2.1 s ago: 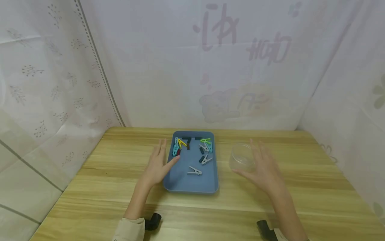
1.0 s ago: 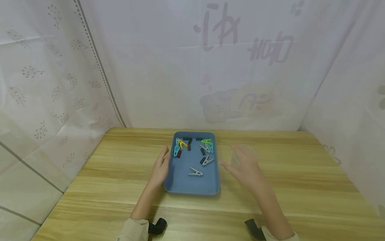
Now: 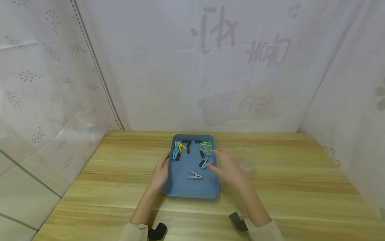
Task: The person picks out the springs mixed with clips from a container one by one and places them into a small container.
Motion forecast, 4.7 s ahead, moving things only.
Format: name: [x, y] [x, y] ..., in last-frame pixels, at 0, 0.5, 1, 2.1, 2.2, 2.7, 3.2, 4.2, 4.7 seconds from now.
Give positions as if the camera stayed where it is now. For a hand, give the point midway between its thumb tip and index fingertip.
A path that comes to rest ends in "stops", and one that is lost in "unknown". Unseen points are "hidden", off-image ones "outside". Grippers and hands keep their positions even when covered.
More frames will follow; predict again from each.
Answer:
right hand: [215, 158] [211, 157] [209, 159] [208, 166] [208, 166] [208, 164] [208, 162] [208, 159] [208, 158]

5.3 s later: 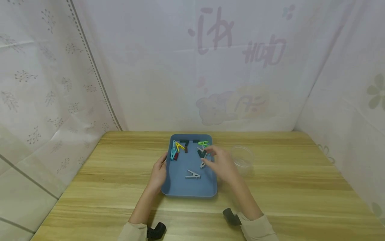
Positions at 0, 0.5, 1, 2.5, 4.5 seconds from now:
dark green spring: [204, 154] [208, 152] [212, 152] [229, 147] [243, 151]
right hand: [210, 156] [214, 154] [219, 152] [237, 148] [249, 153]

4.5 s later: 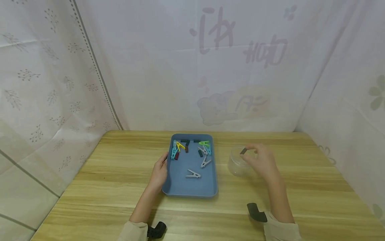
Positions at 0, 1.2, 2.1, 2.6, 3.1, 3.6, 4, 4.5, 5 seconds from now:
dark green spring: [244, 151] [241, 159] stops
right hand: [250, 153] [250, 154] [249, 148] [240, 147] [231, 148] [223, 151] [218, 153] [211, 153] [209, 151]

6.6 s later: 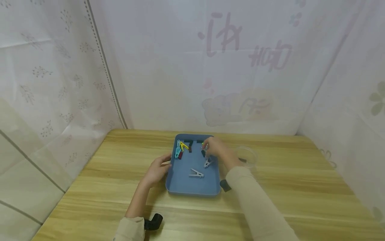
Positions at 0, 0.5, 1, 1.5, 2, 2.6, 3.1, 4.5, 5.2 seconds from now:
dark green spring: [203, 153] [203, 153] [204, 153] [204, 152] [203, 151] [202, 150] [203, 149] [207, 150] [213, 150]
right hand: [212, 154] [212, 155] [211, 156] [212, 154] [211, 154] [209, 152] [209, 151] [213, 152] [220, 152]

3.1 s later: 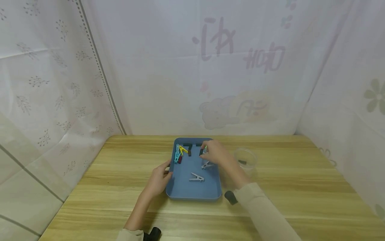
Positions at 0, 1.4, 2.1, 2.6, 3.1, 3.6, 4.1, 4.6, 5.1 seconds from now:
dark green spring: [202, 152] [206, 153] [212, 153] [216, 152] [222, 151] [228, 150] [233, 149] [239, 150] [242, 150]
right hand: [208, 154] [212, 155] [219, 155] [223, 153] [229, 151] [236, 151] [241, 150] [245, 151] [249, 152]

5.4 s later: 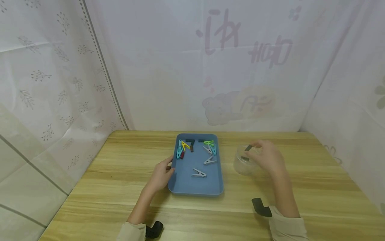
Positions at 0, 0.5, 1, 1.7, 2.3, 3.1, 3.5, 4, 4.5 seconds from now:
dark green spring: [248, 148] [248, 151] [247, 153] [238, 168] stops
right hand: [254, 149] [254, 153] [254, 155] [255, 151] [256, 149] [247, 147] [243, 147] [238, 147] [229, 146]

